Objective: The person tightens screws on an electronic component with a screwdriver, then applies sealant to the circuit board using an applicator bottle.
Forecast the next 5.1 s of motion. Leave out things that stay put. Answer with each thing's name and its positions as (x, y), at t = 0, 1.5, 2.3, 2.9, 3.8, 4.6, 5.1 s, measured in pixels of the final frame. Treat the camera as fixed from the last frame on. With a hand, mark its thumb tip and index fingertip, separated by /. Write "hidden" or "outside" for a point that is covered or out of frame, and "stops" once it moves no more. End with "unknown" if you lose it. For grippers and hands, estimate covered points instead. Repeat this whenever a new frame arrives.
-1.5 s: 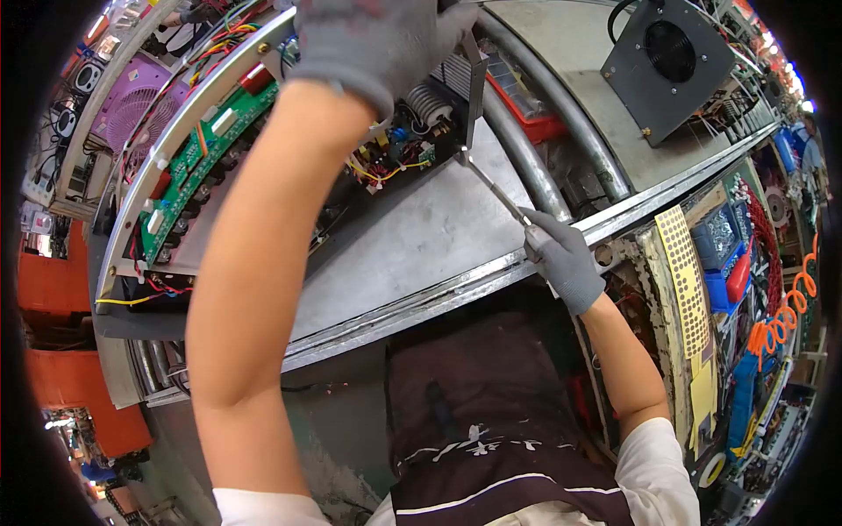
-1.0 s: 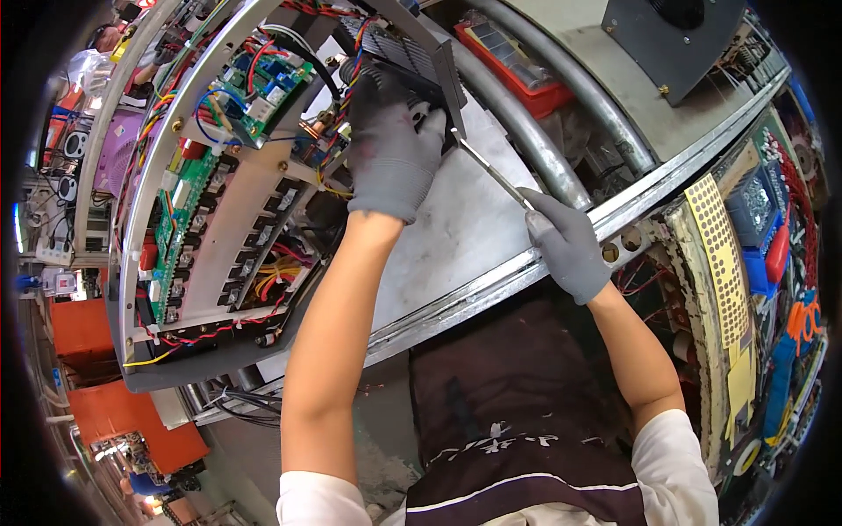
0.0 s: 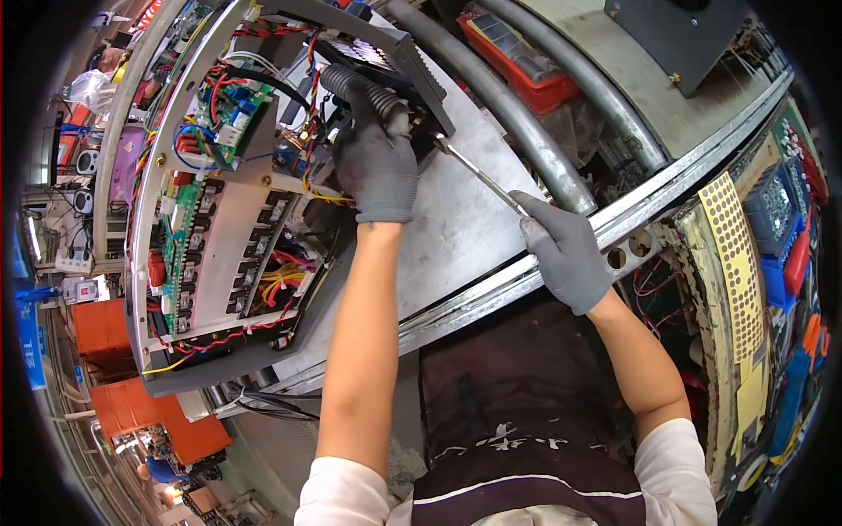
silver open-end wrench: (500, 192) (458, 46) (460, 50) (485, 57) (484, 170) (488, 168) (479, 171)
left hand: (402, 116)/(353, 89) (381, 86)/(377, 85) (379, 88)/(379, 86) (381, 81)/(379, 77) (429, 134)/(367, 96) (405, 133)/(376, 92) (411, 138)/(380, 101)
right hand: (529, 226)/(517, 198) (420, 115)/(454, 105) (410, 116)/(453, 108) (466, 103)/(468, 102) (501, 190)/(488, 189) stops

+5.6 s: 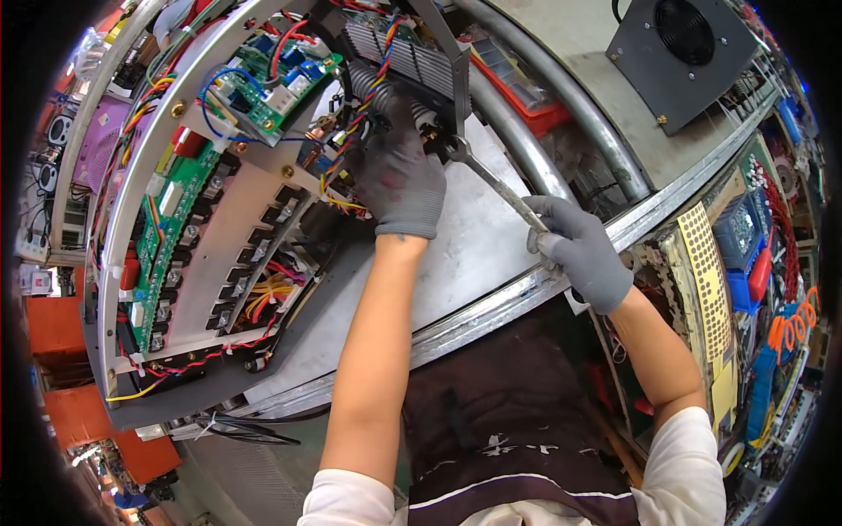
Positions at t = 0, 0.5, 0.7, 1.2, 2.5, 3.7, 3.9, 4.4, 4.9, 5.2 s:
silver open-end wrench: (507, 195) (496, 198) (485, 195) (491, 184) (484, 182) (496, 170) (486, 185) (486, 181) (477, 175) (477, 176)
left hand: (424, 151)/(394, 89) (420, 149)/(388, 97) (422, 143)/(395, 91) (419, 145)/(394, 92) (388, 89)/(333, 84) (409, 79)/(403, 93) (406, 81)/(410, 97) (406, 79)/(415, 94) (403, 84)/(417, 86) (412, 102)/(412, 102)
right hand: (544, 242)/(526, 217) (516, 232)/(500, 197) (506, 232)/(488, 195) (516, 212)/(498, 185) (512, 206)/(490, 185) (510, 164)/(477, 151) (499, 208)/(473, 170) (524, 224)/(496, 179) (518, 222)/(487, 177) (523, 218)/(488, 174)

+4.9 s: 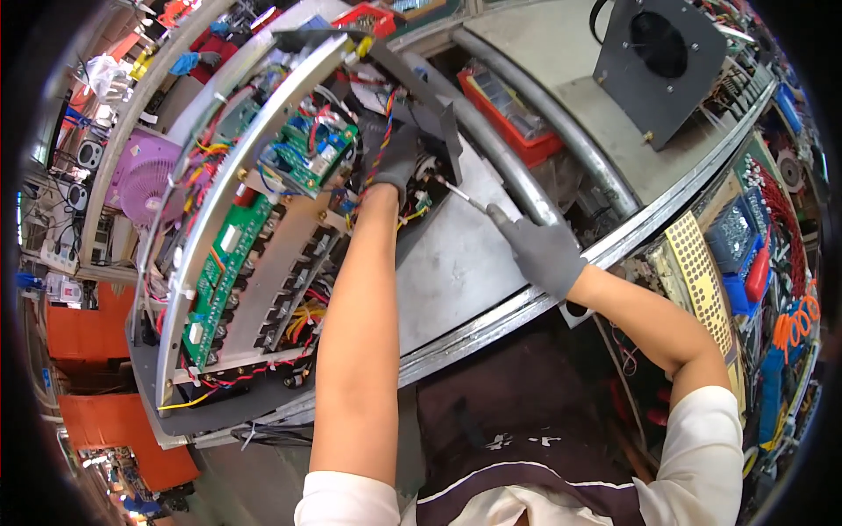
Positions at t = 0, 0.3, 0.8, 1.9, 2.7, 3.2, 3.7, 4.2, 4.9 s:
silver open-end wrench: (484, 209) (484, 210) (499, 223) hidden (436, 177) (440, 182) (437, 179) (463, 160) (746, 292)
left hand: (416, 131)/(428, 132) (425, 145)/(426, 144) (409, 129)/(409, 132) (426, 122)/(411, 120) (412, 128)/(402, 129) (406, 127)/(405, 133) (420, 124)/(402, 125) (411, 131)/(399, 131) (417, 122)/(400, 127)
right hand: (521, 249)/(492, 211) (526, 245)/(494, 208) (526, 250)/(506, 219) (445, 154)/(443, 149) (436, 164)/(441, 159) (448, 178)/(455, 173) (444, 173)/(445, 167) (455, 150)/(454, 140) (776, 323)/(774, 310)

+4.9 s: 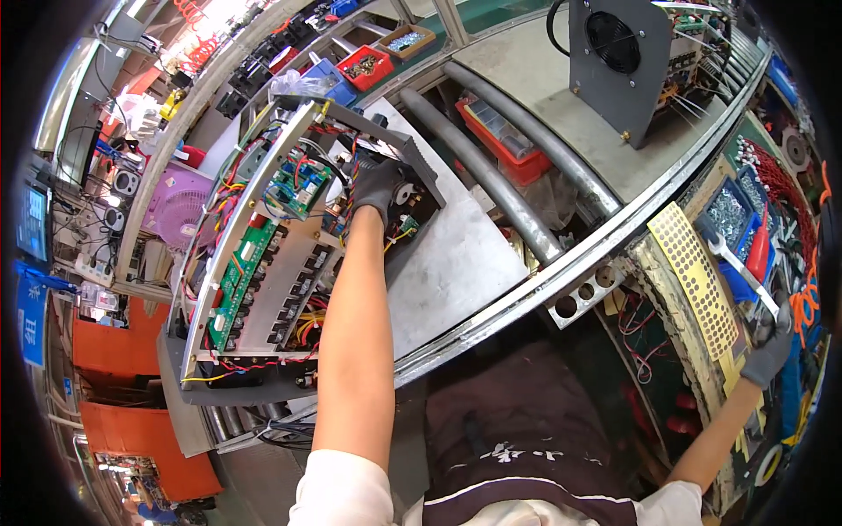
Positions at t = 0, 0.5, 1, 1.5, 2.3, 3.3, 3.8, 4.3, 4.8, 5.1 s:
left hand: (399, 155)/(389, 160) (388, 170)/(369, 171) (257, 322)/(223, 310) (259, 193)/(242, 202) (257, 201)/(246, 205) (264, 206)/(250, 211) (264, 213)/(248, 216) (273, 217)/(251, 217) (254, 226)/(237, 242) (260, 226)/(240, 245)
right hand: (785, 306)/(783, 293) (775, 332)/(774, 321) (560, 270)/(545, 249) (374, 191)/(385, 184) (385, 178)/(394, 169) (389, 185)/(393, 176) (388, 190)/(395, 184) (439, 277)/(416, 250) (464, 301)/(462, 284) (466, 302)/(464, 284)

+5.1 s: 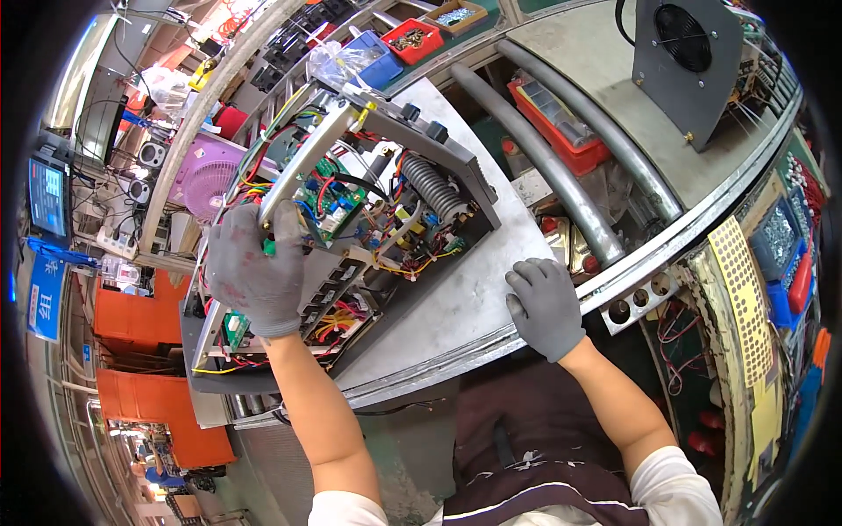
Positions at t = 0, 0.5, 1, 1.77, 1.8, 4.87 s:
open electronics chassis with circuit boards: (335, 243) (335, 243) (335, 243) (324, 264) (325, 263) (328, 209)
left hand: (289, 200)/(264, 221) (289, 199)/(263, 218) (252, 215)/(251, 200) (195, 351)/(200, 331) (194, 354)/(202, 332) (254, 252)/(229, 251)
right hand: (513, 297)/(513, 277) (513, 295)/(511, 275) (516, 293)/(514, 274) (518, 216)/(518, 172) (508, 195)/(507, 147) unknown

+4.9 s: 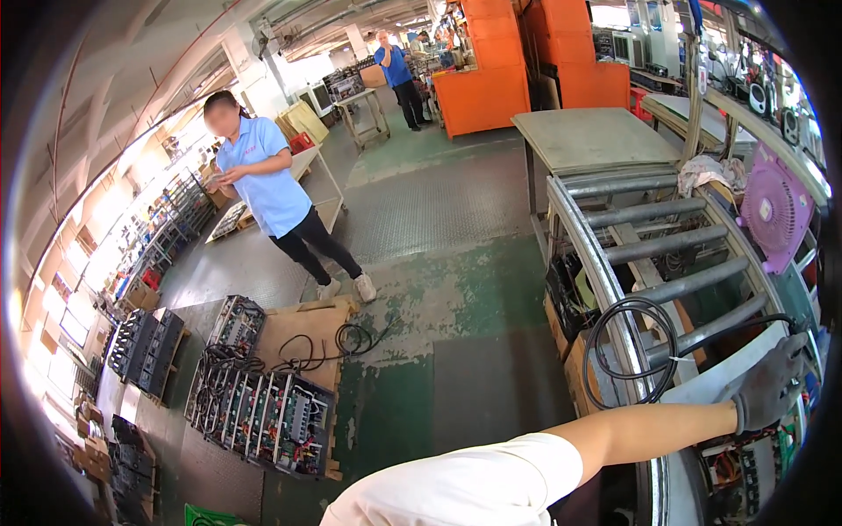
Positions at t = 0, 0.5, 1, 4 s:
open electronics chassis with circuit boards: (776, 441) (773, 438) (754, 481) hidden
left hand: (789, 389)/(797, 356) (788, 373)/(795, 343) (772, 361)/(777, 358) (736, 405)/(745, 396)

